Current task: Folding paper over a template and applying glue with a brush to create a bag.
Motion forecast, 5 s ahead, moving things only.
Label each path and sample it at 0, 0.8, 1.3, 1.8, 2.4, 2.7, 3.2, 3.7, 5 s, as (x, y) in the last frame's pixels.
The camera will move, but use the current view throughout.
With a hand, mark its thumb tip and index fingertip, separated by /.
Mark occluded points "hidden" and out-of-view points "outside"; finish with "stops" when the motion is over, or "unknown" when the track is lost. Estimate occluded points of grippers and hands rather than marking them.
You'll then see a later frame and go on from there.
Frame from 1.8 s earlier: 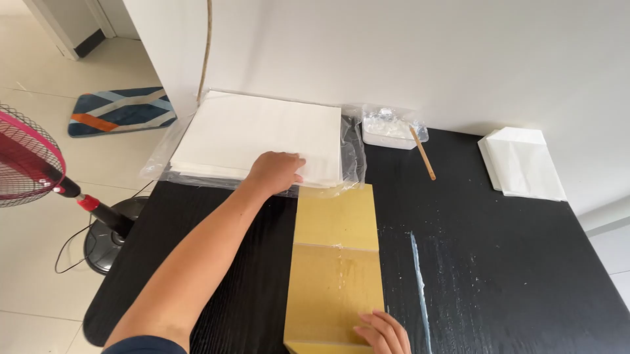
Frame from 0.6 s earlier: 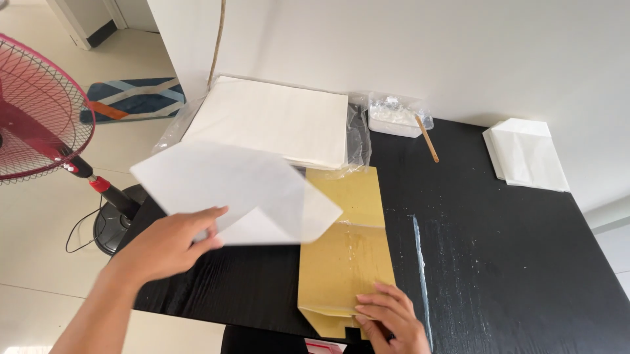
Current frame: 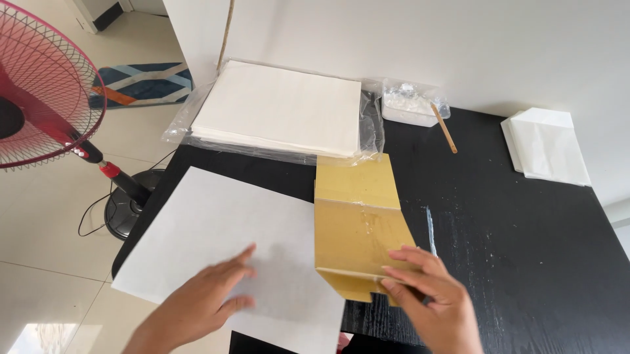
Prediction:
white paper sheet: (241, 261) (304, 266) (320, 261) (329, 260) stops
yellow cardboard template: (360, 226) (345, 228) (349, 225) (354, 225) (350, 224) (348, 219) (344, 213) stops
left hand: (254, 303)/(251, 282) (286, 258)/(291, 229) (292, 249)/(293, 218) (296, 246)/(293, 214) (297, 244)/(294, 214) (295, 243)/(293, 213) (294, 242)/(293, 213) (293, 242)/(293, 213) (281, 295)/(241, 225)
right hand: (389, 289)/(382, 271) (363, 298)/(356, 285) (367, 295)/(371, 287) (374, 292)/(376, 284) (368, 291)/(371, 281) (365, 284)/(369, 276) (365, 277)/(366, 271) (367, 282)/(367, 280) (356, 301)/(365, 285)

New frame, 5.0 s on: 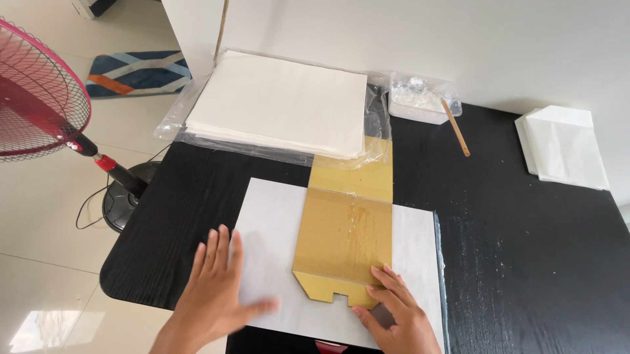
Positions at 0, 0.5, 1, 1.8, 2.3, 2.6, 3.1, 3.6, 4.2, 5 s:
white paper sheet: (333, 265) (341, 269) (343, 272) (348, 271) (346, 274) (347, 270) (348, 271) (350, 270) (349, 264) (343, 262)
yellow cardboard template: (346, 221) (347, 222) (366, 223) (370, 223) (371, 210) stops
left hand: (279, 304)/(234, 234) (254, 248)/(240, 222) (327, 232)/(308, 193) (345, 233)/(329, 194) (345, 243)/(333, 205) (345, 271)/(333, 224) (320, 321)/(333, 263) (338, 288)/(342, 208) stops
right hand: (357, 312)/(366, 295) (358, 309)/(366, 290) (356, 311)/(365, 290) (369, 314)/(366, 285) (346, 237)/(368, 247) (345, 237)/(365, 244) (347, 239)/(375, 242) (390, 203)/(400, 207) (403, 226)/(419, 216) (363, 233)/(375, 252)

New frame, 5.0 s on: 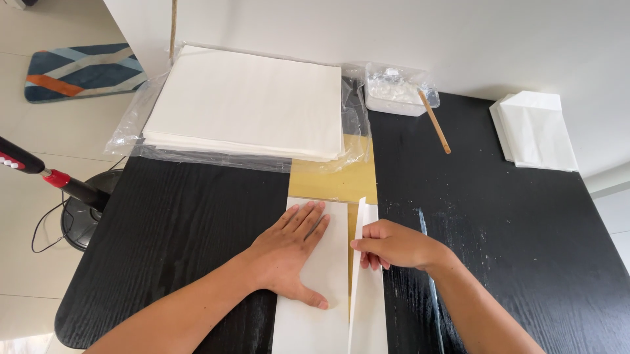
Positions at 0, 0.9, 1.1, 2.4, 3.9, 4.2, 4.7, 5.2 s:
white paper sheet: (333, 275) (330, 279) (329, 278) (328, 278) (312, 290) (309, 294) (331, 288) (335, 283)
left hand: (328, 307)/(329, 217) (331, 307)/(344, 225) (334, 305)/(342, 226) (345, 303)/(338, 224) (328, 315)/(324, 233) (329, 307)/(321, 216) (338, 299)/(327, 220) (345, 296)/(336, 216)
right hand: (351, 243)/(365, 262) (347, 240)/(349, 250) (360, 231)/(359, 215) outside/(377, 309) outside/(327, 338) outside/(335, 346) (417, 346)/(427, 314) (421, 336)/(419, 322)

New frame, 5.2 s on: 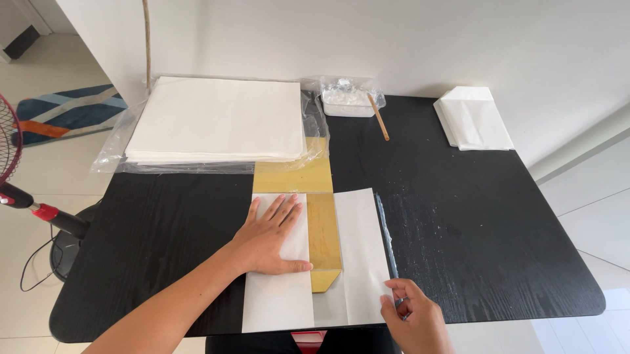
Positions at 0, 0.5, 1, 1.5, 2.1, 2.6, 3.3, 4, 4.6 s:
white paper sheet: (305, 262) (308, 261) (309, 263) (312, 263) (312, 263) (312, 263) (314, 263) (311, 240) (314, 238)
wooden glue brush: (378, 116) (378, 116) (378, 116) (378, 116) (378, 116) (378, 116) (378, 116) (392, 102) (399, 99)
left hand: (312, 268)/(300, 203) (315, 267)/(304, 204) (316, 269)/(306, 206) (318, 268)/(307, 205) (319, 268)/(307, 205) (319, 268)/(308, 205) (331, 251)/(309, 202) (374, 215)/(363, 215) (370, 223)/(373, 215)
right hand: (385, 299)/(385, 289) (388, 304)/(386, 295) (389, 308)/(386, 299) (389, 307)/(385, 293) (390, 308)/(388, 295) (392, 309)/(388, 297) (423, 269)/(427, 255) (384, 98)/(384, 93) (393, 94)/(392, 94)

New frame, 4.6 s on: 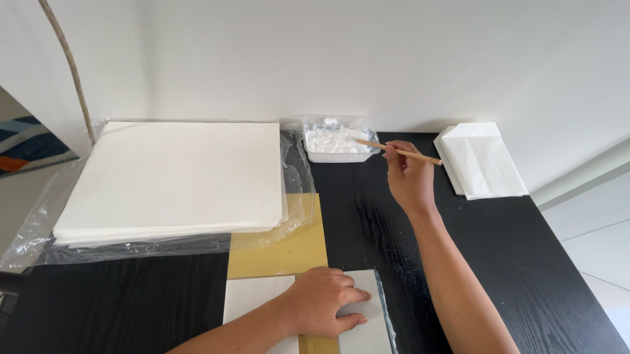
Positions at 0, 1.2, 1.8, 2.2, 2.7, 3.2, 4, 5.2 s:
white paper sheet: (295, 339) (289, 350) outside stops
wooden glue brush: (396, 150) (470, 158) (500, 257) (510, 279) (477, 271) (476, 268) (483, 262) (472, 264)
left hand: (366, 320)/(369, 300) (361, 323)/(365, 297) (361, 326)/(358, 296) stops
right hand: (389, 149)/(386, 146) (494, 147)/(468, 155) (499, 254)/(460, 254) (491, 279)/(456, 271) (462, 270)/(436, 268) (463, 266)/(436, 266) (475, 261)/(445, 263) (459, 263)/(435, 271)

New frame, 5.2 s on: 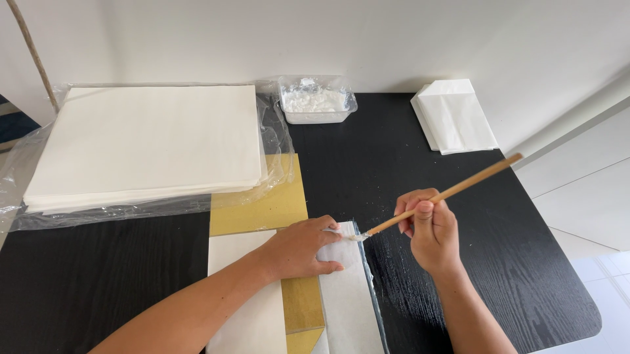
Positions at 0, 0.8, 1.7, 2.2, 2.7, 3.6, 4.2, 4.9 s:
wooden glue brush: (438, 198) (444, 200) (435, 201) (426, 204) (415, 205) (435, 199) (415, 202) (423, 202)
right hand: (428, 201)/(407, 212) (435, 203)/(411, 212) (420, 207)/(401, 215) (417, 209)/(399, 224) (412, 205)/(396, 225) (425, 201)/(405, 216) (409, 203)/(395, 224) (420, 201)/(400, 221)

